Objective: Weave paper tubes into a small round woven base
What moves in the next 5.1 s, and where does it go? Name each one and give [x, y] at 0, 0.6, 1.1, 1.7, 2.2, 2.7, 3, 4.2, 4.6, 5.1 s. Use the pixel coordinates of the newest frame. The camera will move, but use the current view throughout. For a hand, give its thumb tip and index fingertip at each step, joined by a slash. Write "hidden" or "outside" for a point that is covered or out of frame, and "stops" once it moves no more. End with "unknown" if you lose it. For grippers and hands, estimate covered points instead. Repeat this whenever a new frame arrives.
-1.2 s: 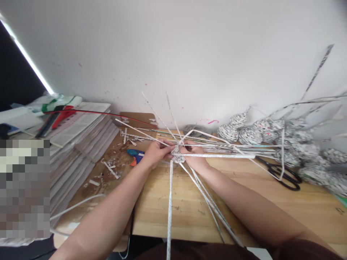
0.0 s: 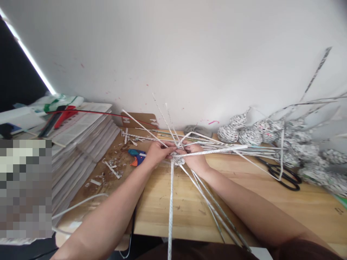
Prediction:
woven paper tube base with spokes: [179, 157] [175, 164] [176, 162] [178, 164] [176, 160] [179, 157] [182, 162] [180, 167] stops
left hand: [180, 149]/[176, 147] [177, 155]/[174, 155] [180, 155]/[174, 153] [182, 158]/[177, 155] [177, 151]/[173, 152] [180, 150]/[176, 148] [183, 154]/[181, 150] [182, 161]/[180, 157] [182, 162]/[180, 158] [181, 159]/[180, 155]
right hand: [175, 149]/[174, 148] [172, 157]/[170, 150] [179, 146]/[178, 148] [185, 152]/[188, 153] [192, 158]/[193, 159] [185, 182]/[181, 174] [191, 166]/[190, 156] [183, 155]/[185, 153] [221, 129]/[232, 123] [295, 94]/[333, 70]

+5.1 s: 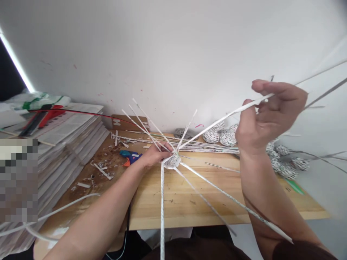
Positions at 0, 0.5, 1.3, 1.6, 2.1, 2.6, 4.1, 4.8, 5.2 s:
right hand: [247, 103]/[262, 90] [184, 154]/[186, 159] [179, 149]/[178, 153] [178, 152]/[179, 153] [179, 149]/[179, 155] [179, 153]/[180, 154] [176, 157]/[178, 158] stops

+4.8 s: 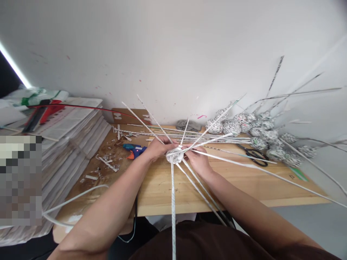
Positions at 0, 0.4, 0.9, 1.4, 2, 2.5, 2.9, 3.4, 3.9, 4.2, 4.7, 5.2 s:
woven paper tube base with spokes: [175, 155] [175, 157] [173, 152] [179, 147] [181, 167] [185, 175] [181, 172] [183, 173] [186, 180] [187, 181] [182, 185] [183, 187]
left hand: [180, 146]/[179, 145] [180, 152]/[177, 148] [178, 143]/[174, 141] [180, 139]/[173, 138] [176, 163]/[171, 163] [180, 167]/[174, 168] [176, 164]/[171, 164] [178, 166]/[173, 166] [184, 173]/[178, 170] [181, 189]/[178, 167] [182, 180]/[175, 172] [183, 181]/[175, 177]
right hand: [181, 147]/[181, 148] [181, 149]/[179, 149] [179, 158]/[179, 155] [175, 180]/[176, 163] [175, 172]/[179, 162] [180, 181]/[183, 165] [189, 175]/[189, 167] [192, 168]/[188, 166] [182, 168]/[182, 170] [182, 169]/[183, 174] [178, 174]/[180, 180] [178, 176]/[182, 180]

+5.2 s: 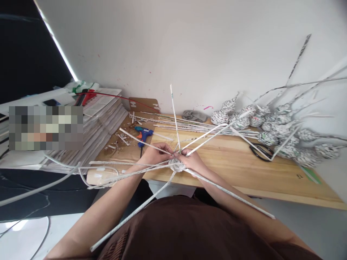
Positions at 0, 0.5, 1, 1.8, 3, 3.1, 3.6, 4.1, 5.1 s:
woven paper tube base with spokes: [177, 163] [176, 164] [175, 165] [172, 169] [161, 166] [162, 166] [164, 165] [166, 166] [167, 168]
left hand: [175, 158]/[171, 154] [177, 157]/[171, 155] [176, 157]/[173, 155] [176, 162]/[171, 159] [162, 159]/[160, 157] [163, 159]/[161, 157] [164, 157]/[163, 156] [164, 158]/[163, 153] [165, 160]/[166, 154]
right hand: [173, 154]/[177, 159] [176, 153]/[174, 157] [178, 158]/[179, 158] [176, 158]/[177, 156] [168, 151]/[168, 150] [167, 156]/[166, 153] [174, 159]/[171, 159] [172, 157]/[169, 158] [172, 158]/[171, 160]

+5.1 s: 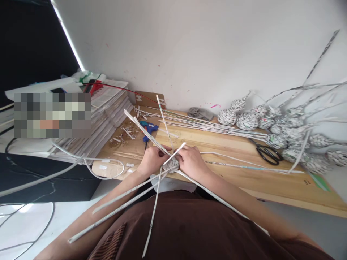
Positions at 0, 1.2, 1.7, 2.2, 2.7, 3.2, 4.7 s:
woven paper tube base with spokes: [171, 165] [171, 164] [171, 163] [164, 160] [163, 156] [169, 153] [171, 156]
left hand: [170, 157]/[171, 151] [174, 157]/[173, 154] [171, 155]/[171, 154] [168, 157]/[167, 151] [165, 151]/[163, 146] [167, 148]/[169, 145] [169, 149]/[170, 146]
right hand: [177, 155]/[176, 157] [175, 154]/[170, 153] [178, 148]/[176, 149] [182, 144]/[183, 146] [200, 132]/[203, 123] [176, 147]/[174, 148] [221, 110]/[203, 114]

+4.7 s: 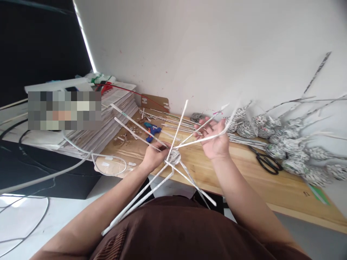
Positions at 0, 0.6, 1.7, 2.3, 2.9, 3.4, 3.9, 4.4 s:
woven paper tube base with spokes: [173, 157] [172, 159] [172, 160] [173, 159] [182, 147] [178, 157] [175, 159] [175, 161]
left hand: [171, 151]/[172, 148] [170, 151]/[171, 148] [175, 153]/[172, 150] [175, 151]/[172, 149] [178, 146]/[176, 140] [173, 152]/[173, 147] [177, 150]/[171, 149] [177, 155]/[171, 150]
right hand: [224, 116]/[206, 118] [176, 152]/[176, 152] [178, 155]/[179, 151] [180, 151]/[181, 150] [176, 141]/[181, 143] [174, 150]/[176, 150] stops

